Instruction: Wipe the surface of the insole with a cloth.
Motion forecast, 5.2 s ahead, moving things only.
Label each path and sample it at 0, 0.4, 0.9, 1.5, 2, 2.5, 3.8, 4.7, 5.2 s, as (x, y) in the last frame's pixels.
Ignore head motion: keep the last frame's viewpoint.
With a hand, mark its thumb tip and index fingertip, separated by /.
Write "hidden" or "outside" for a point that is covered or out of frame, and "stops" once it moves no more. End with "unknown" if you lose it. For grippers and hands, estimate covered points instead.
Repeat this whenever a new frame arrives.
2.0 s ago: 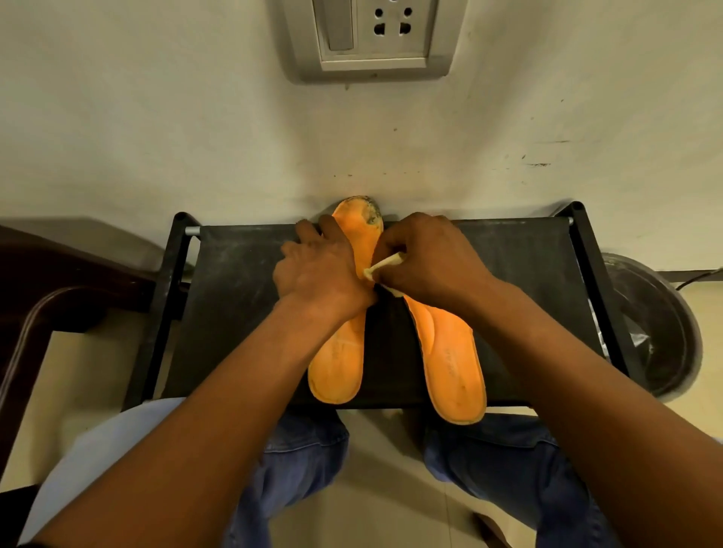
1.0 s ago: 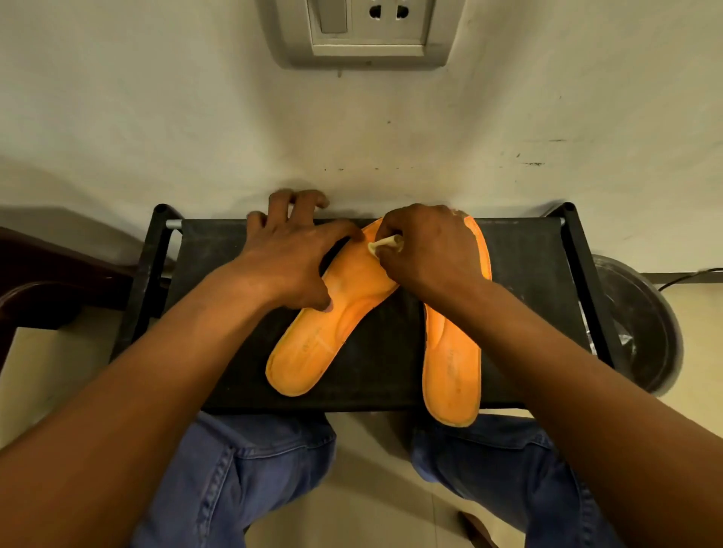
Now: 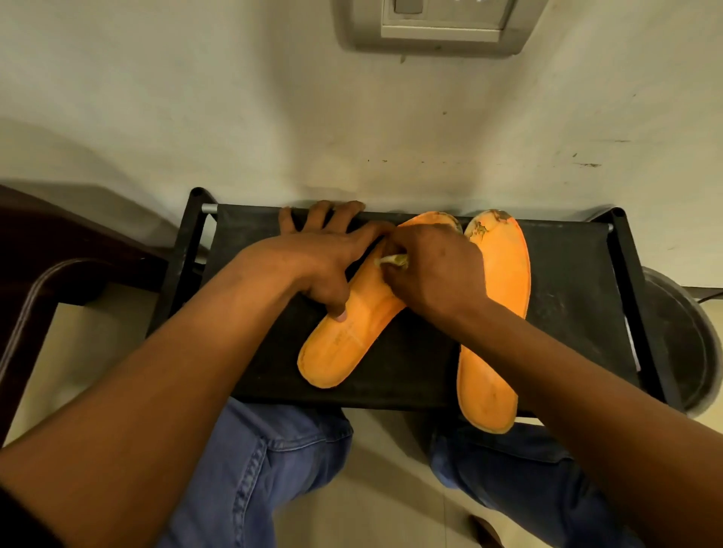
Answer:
orange insole with dark underside: (371, 296) (364, 309) (363, 307) (363, 309) (364, 303) (363, 303) (357, 310) (383, 291) (377, 295)
small pale yellow cloth: (394, 261) (371, 276) (373, 275) (374, 276) (387, 308) (379, 287) (392, 343) (447, 275) (411, 302)
right hand: (387, 256)/(386, 246) (356, 278)/(356, 266) (362, 274)/(361, 261) (367, 278)/(369, 261) (379, 292)/(376, 270) (376, 286)/(376, 265) (364, 309)/(365, 275) (453, 247)/(455, 223) (413, 265)/(414, 249)

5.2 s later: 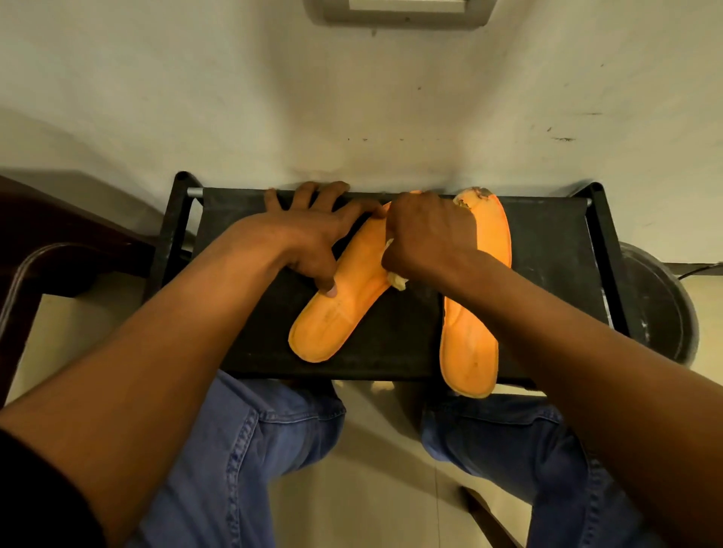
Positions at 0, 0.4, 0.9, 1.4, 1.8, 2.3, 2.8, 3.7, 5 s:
orange insole with dark underside: (363, 273) (364, 272) (365, 271) (363, 273) (336, 311) (342, 297) (346, 286) (365, 255) (381, 237)
small pale yellow cloth: (395, 279) (411, 285) (422, 280) (400, 229) (338, 284) (350, 270) (359, 263) (351, 314) hidden
left hand: (328, 296)/(374, 204) (329, 296)/(378, 206) (329, 297)/(378, 206) (329, 294)/(377, 205) (313, 265)/(380, 207) (312, 297)/(372, 204) (314, 297)/(369, 207) (295, 345)/(343, 257) (295, 345)/(338, 261)
right hand: (397, 243)/(397, 227) (392, 269)/(404, 240) (407, 250)/(416, 228) (409, 229)/(410, 210) (334, 285)/(338, 270) (345, 270)/(340, 252) (364, 259)/(361, 241) (319, 308)/(332, 306) (326, 284)/(331, 280)

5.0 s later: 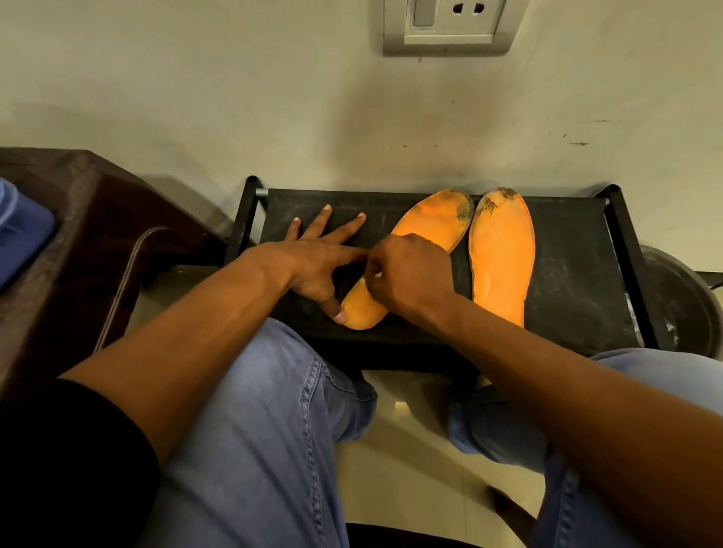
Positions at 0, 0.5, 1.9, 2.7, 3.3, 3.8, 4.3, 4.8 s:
orange insole with dark underside: (416, 229) (417, 222) (413, 243) (411, 244) (412, 244) (413, 243) (416, 235) (414, 233)
right hand: (368, 267)/(372, 265) (377, 259)/(379, 256) (350, 296)/(356, 290) (345, 303)/(345, 303) (347, 300)/(347, 300) (351, 296)/(351, 295) (363, 283)/(363, 285) (380, 290)/(382, 278)

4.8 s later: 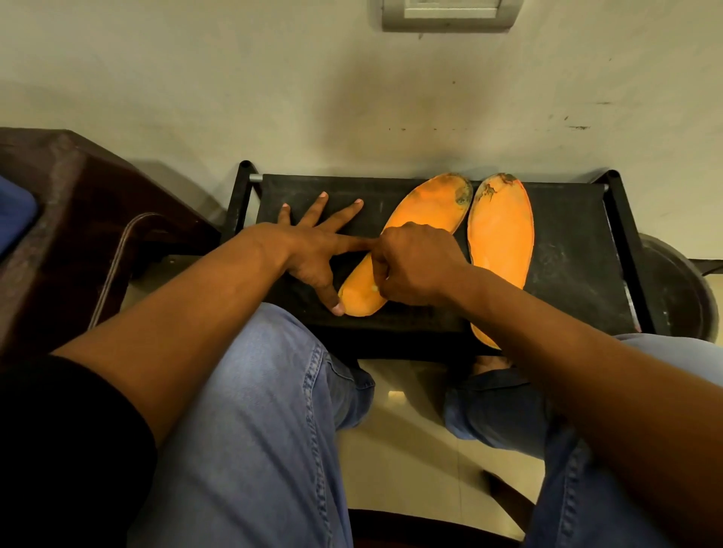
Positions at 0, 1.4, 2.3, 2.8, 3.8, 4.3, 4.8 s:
orange insole with dark underside: (411, 219) (412, 220) (392, 248) (390, 249) (387, 250) (388, 250) (398, 243)
small pale yellow cloth: hidden (402, 304) hidden hidden (412, 269) (419, 279) (433, 260)
right hand: (376, 277)/(378, 265) (381, 287)/(383, 275) (411, 237)/(415, 225) (406, 235)/(411, 224) (399, 251)/(404, 240) (396, 268)/(403, 250) (415, 246)/(424, 219)

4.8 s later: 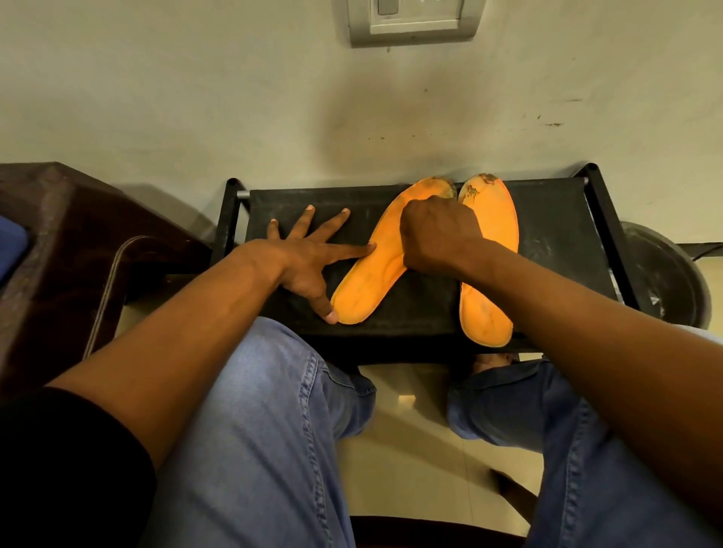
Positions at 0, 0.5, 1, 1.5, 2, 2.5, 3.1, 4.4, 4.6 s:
orange insole with dark underside: (386, 249) (387, 249) (390, 246) (416, 228) (411, 228) (411, 228) (411, 227) (394, 232) (391, 249)
small pale yellow cloth: (422, 263) (434, 243) (447, 223) (457, 219) (446, 252) (442, 256) (439, 255) (469, 185) (462, 189)
left hand: (331, 321)/(369, 244) (331, 321)/(369, 244) (371, 269)/(371, 210) (430, 258)/(395, 205) (427, 257)/(395, 203) (424, 256)/(395, 203) (423, 255)/(397, 206) (391, 189)/(406, 199) (384, 215)/(391, 219)
right hand: (403, 250)/(410, 223) (405, 245)/(409, 217) (432, 219)/(443, 208) (445, 210)/(451, 195) (431, 226)/(439, 209) (426, 231)/(436, 217) (426, 226)/(435, 211) (465, 164)/(474, 163) (456, 166)/(465, 168)

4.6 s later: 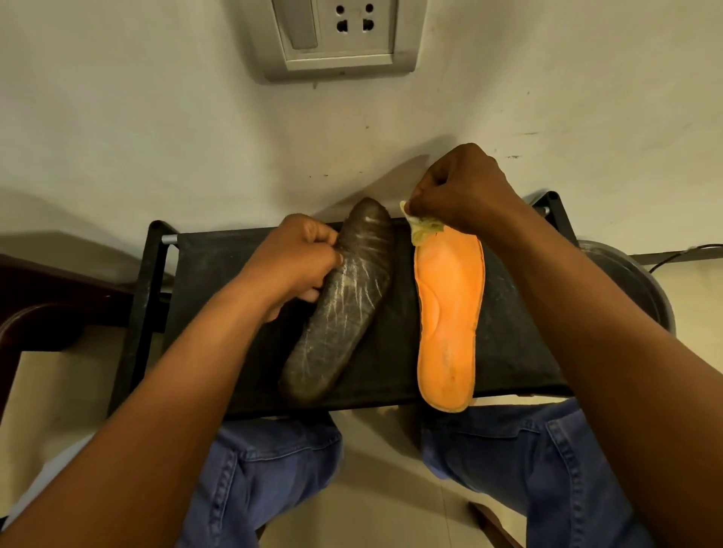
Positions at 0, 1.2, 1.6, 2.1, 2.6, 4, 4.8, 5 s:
orange insole with dark underside: (345, 299) (344, 315) (346, 312) (350, 308) (349, 309) (355, 302) (347, 310) (350, 308)
small pale yellow cloth: (421, 226) (353, 258) (363, 254) (362, 253) (362, 253) (373, 257) (365, 272) (363, 276)
left hand: (334, 262)/(343, 265) (351, 289)/(333, 249) (351, 289)/(332, 249) (351, 286)/(332, 249) (355, 287)/(333, 251) (357, 288)/(337, 253) (358, 292)/(332, 252) (356, 292)/(327, 258)
right hand: (413, 202)/(423, 203) (353, 252)/(360, 250) (361, 243)/(363, 245) (366, 245)/(366, 245) (369, 243)/(367, 246) (376, 232)/(380, 229) (339, 251)/(353, 259) (357, 245)/(372, 248)

